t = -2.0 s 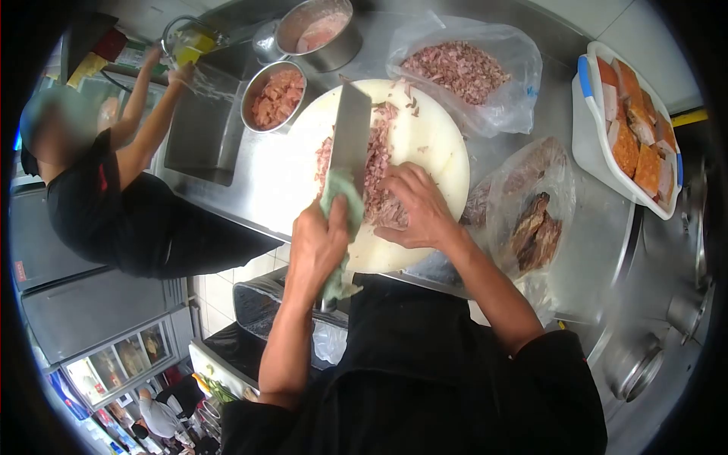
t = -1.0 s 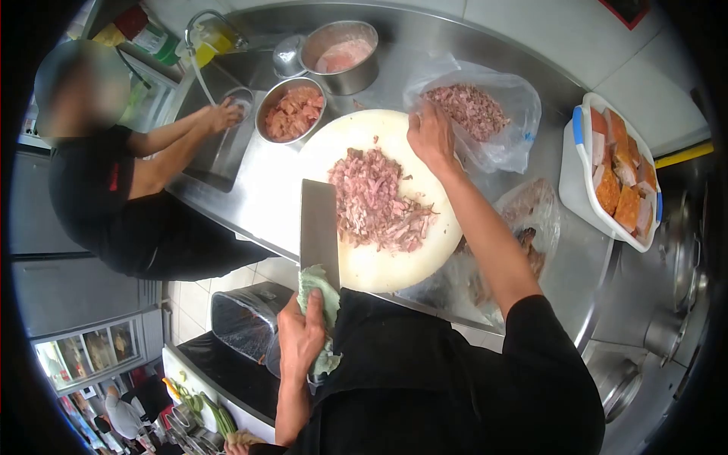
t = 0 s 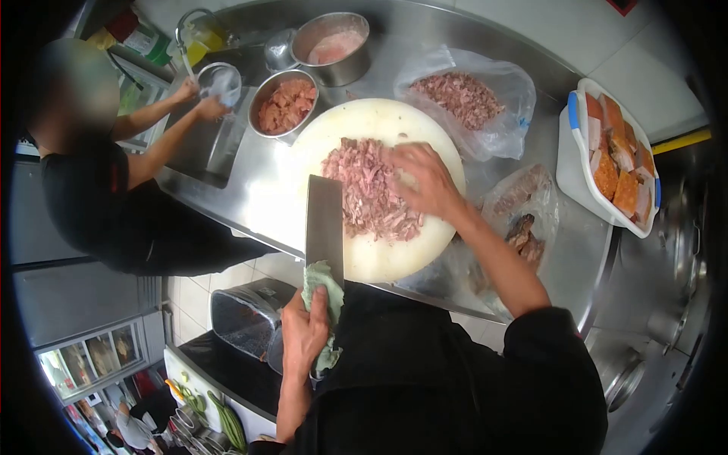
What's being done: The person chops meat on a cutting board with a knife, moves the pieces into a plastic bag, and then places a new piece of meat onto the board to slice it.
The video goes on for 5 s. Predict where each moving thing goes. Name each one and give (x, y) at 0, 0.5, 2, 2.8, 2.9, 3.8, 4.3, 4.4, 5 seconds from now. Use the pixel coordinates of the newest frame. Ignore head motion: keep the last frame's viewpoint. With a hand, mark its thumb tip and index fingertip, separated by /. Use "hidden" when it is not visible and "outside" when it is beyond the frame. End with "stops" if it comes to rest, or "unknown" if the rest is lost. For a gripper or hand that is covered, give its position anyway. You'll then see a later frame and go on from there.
cleaver with green cloth around its handle: (324, 230) (324, 230) (385, 209) (385, 173) (387, 191) (392, 182) (394, 190) (408, 138) (396, 200)
left hand: (319, 284)/(321, 287) (318, 283)/(320, 284) (372, 259)/(358, 268) (375, 224)/(363, 232) (376, 238)/(362, 248) (383, 230)/(370, 238) (389, 228)/(377, 235) (401, 179)/(388, 191) (395, 242)/(379, 251)
right hand: (396, 174)/(390, 158) (404, 210)/(406, 202) (400, 198)/(403, 188) (406, 197)/(406, 188) (405, 196)/(405, 187) (406, 201)/(407, 190) (406, 204)/(407, 193) (409, 206)/(409, 193) (411, 203)/(411, 192)

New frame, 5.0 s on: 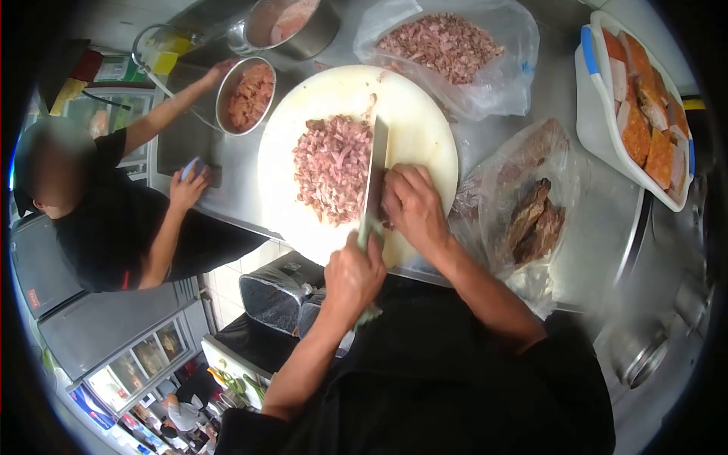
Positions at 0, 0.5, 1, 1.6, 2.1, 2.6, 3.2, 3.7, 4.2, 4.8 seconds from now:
cleaver with green cloth around its handle: (374, 182) (366, 150) (378, 184) (377, 175) (381, 179) (386, 188) (388, 175) (389, 182) (384, 171) (287, 137)
left hand: (376, 233)/(363, 240) (359, 201)/(347, 226) (375, 239)/(364, 247) (380, 227)/(369, 236) (385, 230)/(376, 244) (392, 237)/(382, 249) (395, 229)/(387, 236) (390, 239)/(383, 246) (385, 231)/(377, 243) (284, 198)/(283, 204)
right hand: (392, 184)/(388, 172) (397, 197)/(392, 179) (397, 199)/(389, 186) (403, 197)/(395, 189) (408, 197)/(400, 190) (413, 194)/(404, 190) (412, 204)/(408, 195) (416, 204)/(403, 198) (409, 201)/(406, 197) (389, 217)/(390, 196)

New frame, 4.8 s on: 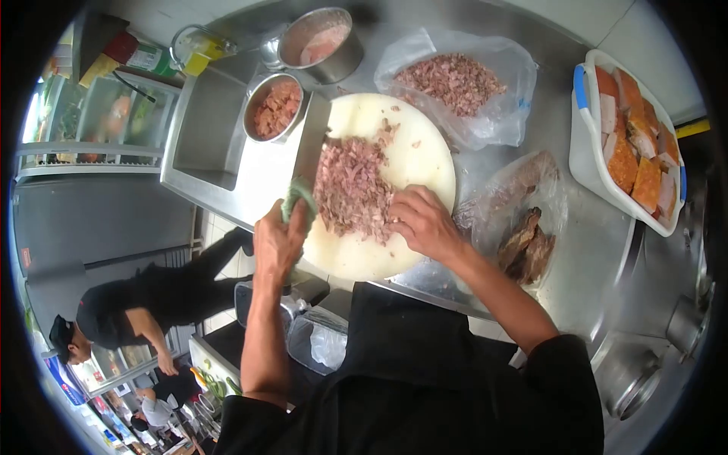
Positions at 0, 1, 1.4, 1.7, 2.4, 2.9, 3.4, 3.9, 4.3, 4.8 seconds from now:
cleaver with green cloth around its handle: (309, 148) (293, 195) (274, 220) (282, 224) (376, 225) (390, 235) (394, 220) (306, 285) (343, 270) (351, 271)
left hand: (300, 200)/(296, 208) (277, 245)/(271, 253) (268, 267)/(272, 272) (277, 269)/(282, 273) (350, 268)/(343, 272) (359, 284)/(346, 284) (362, 266)/(351, 263) (282, 311)/(284, 325) (334, 265)/(335, 283) (335, 275)/(333, 292)
right hand: (390, 230)/(393, 211) (341, 148)/(351, 132) (349, 129)/(352, 124) (393, 163)/(394, 152) (430, 209)/(432, 199) (425, 213)/(427, 211) (421, 209)/(423, 206) (353, 222)/(360, 166) (345, 224)/(352, 184) (351, 220)/(355, 188)

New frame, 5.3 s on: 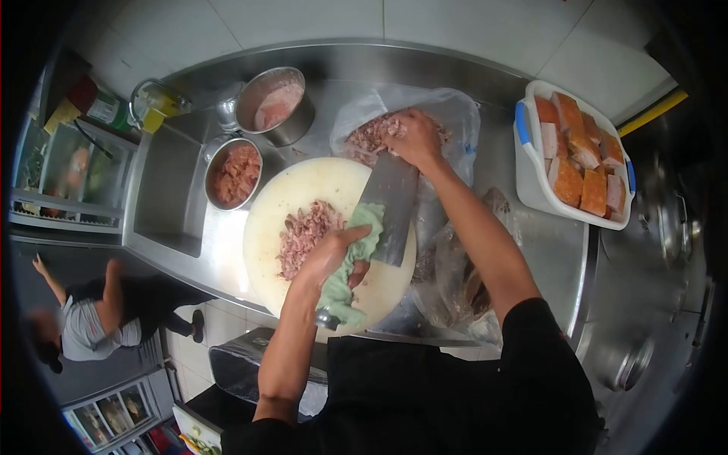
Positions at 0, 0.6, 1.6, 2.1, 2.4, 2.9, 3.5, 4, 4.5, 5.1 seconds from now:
cleaver with green cloth around its handle: (387, 207) (278, 338) (314, 315) (348, 272) (384, 201) (265, 262) (266, 228) (251, 234) (256, 289) (312, 302)
pile of chopped meat: (307, 237) (307, 237) (299, 253) (304, 256) (304, 256) (304, 256) (304, 256) (304, 256) (304, 256) (310, 273)
left hand: (368, 222)/(370, 244) (266, 373)/(273, 388) (303, 317)/(306, 329) (330, 278)/(337, 285) (366, 209)/(373, 223) (264, 312)/(265, 317) (254, 275)/(245, 273) (238, 283)/(231, 278) (253, 327)/(262, 330) (311, 331)/(317, 340)
right hand: (383, 135)/(395, 113) (415, 111)/(413, 107) (304, 279)/(297, 246) (340, 224)/(337, 188) (384, 139)/(388, 114) (393, 115)/(398, 106) (408, 119)/(414, 113) (309, 222)/(302, 197) (336, 296)/(337, 234) (294, 275)/(300, 256)

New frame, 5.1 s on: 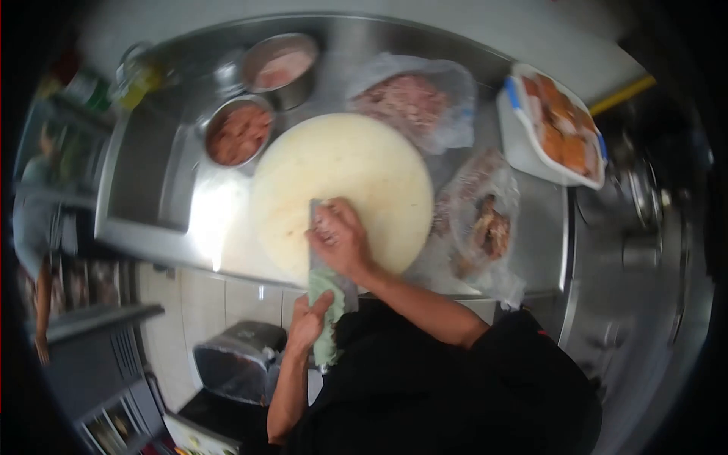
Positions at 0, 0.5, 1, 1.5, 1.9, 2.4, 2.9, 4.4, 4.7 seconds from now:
cleaver with green cloth around its handle: (331, 259) (402, 170) (381, 152) (289, 204) (252, 293) (265, 285) (258, 290) (266, 298) (268, 292)
pile of chopped meat: (328, 227) (392, 128) (399, 99) stops
long strip of cured meat: (464, 188) (464, 188) (464, 188) (464, 188) (464, 188) (464, 188) (508, 207) (370, 199) (365, 188)
left hand: (333, 291)/(338, 302) (393, 190)/(393, 203) (374, 182)/(374, 196) (285, 252)/(292, 264) (258, 326)/(265, 332) (267, 319)/(273, 324) (266, 324)/(270, 330) (283, 337)/(291, 336) (282, 330)/(291, 332)
right hand: (312, 230)/(321, 207) (383, 127)/(392, 107) (399, 78)/(402, 76) (375, 173)/(377, 154) (452, 200)/(447, 184) (430, 188)/(451, 186) (504, 218)/(516, 213) (338, 236)/(319, 209) (354, 204)/(343, 188)

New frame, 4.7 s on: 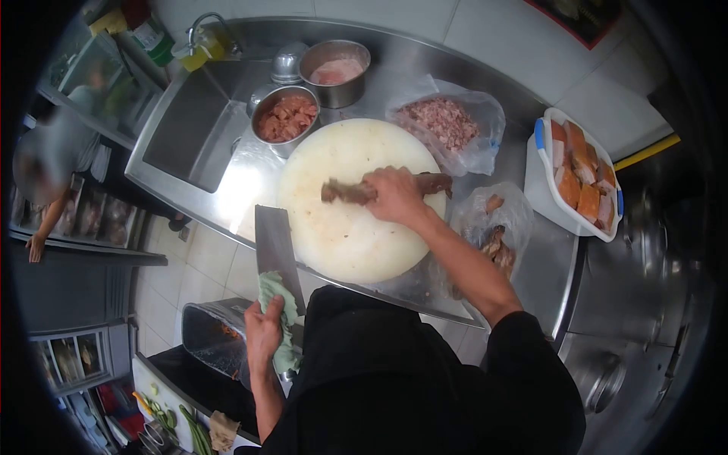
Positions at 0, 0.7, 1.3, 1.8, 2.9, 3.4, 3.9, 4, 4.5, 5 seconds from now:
cleaver with green cloth around its handle: (275, 255) (268, 257) (271, 252) (273, 256) (270, 256) (298, 243) (319, 217) (322, 216) (327, 217) (345, 178)
long strip of cured meat: (387, 189) (371, 185) (379, 204) (375, 190) (375, 199) (373, 192) (373, 198) (374, 198) (378, 196) (384, 194)
left hand: (277, 292)/(284, 298) (273, 299)/(282, 301) (275, 299)/(282, 300) (279, 302)/(283, 303) (276, 301)/(283, 302) (293, 294)/(289, 296) (302, 271)/(290, 274) (304, 270)/(292, 272) (305, 268)/(292, 269) (329, 219)/(316, 223)
right hand: (374, 200)/(368, 183) (381, 199)/(391, 187) (354, 230)/(345, 206) (366, 203)/(347, 187) (360, 214)/(343, 200) (335, 217)/(337, 199) (338, 220)/(341, 198) (340, 221)/(341, 200) (341, 224)/(340, 204) (339, 227)/(340, 206)

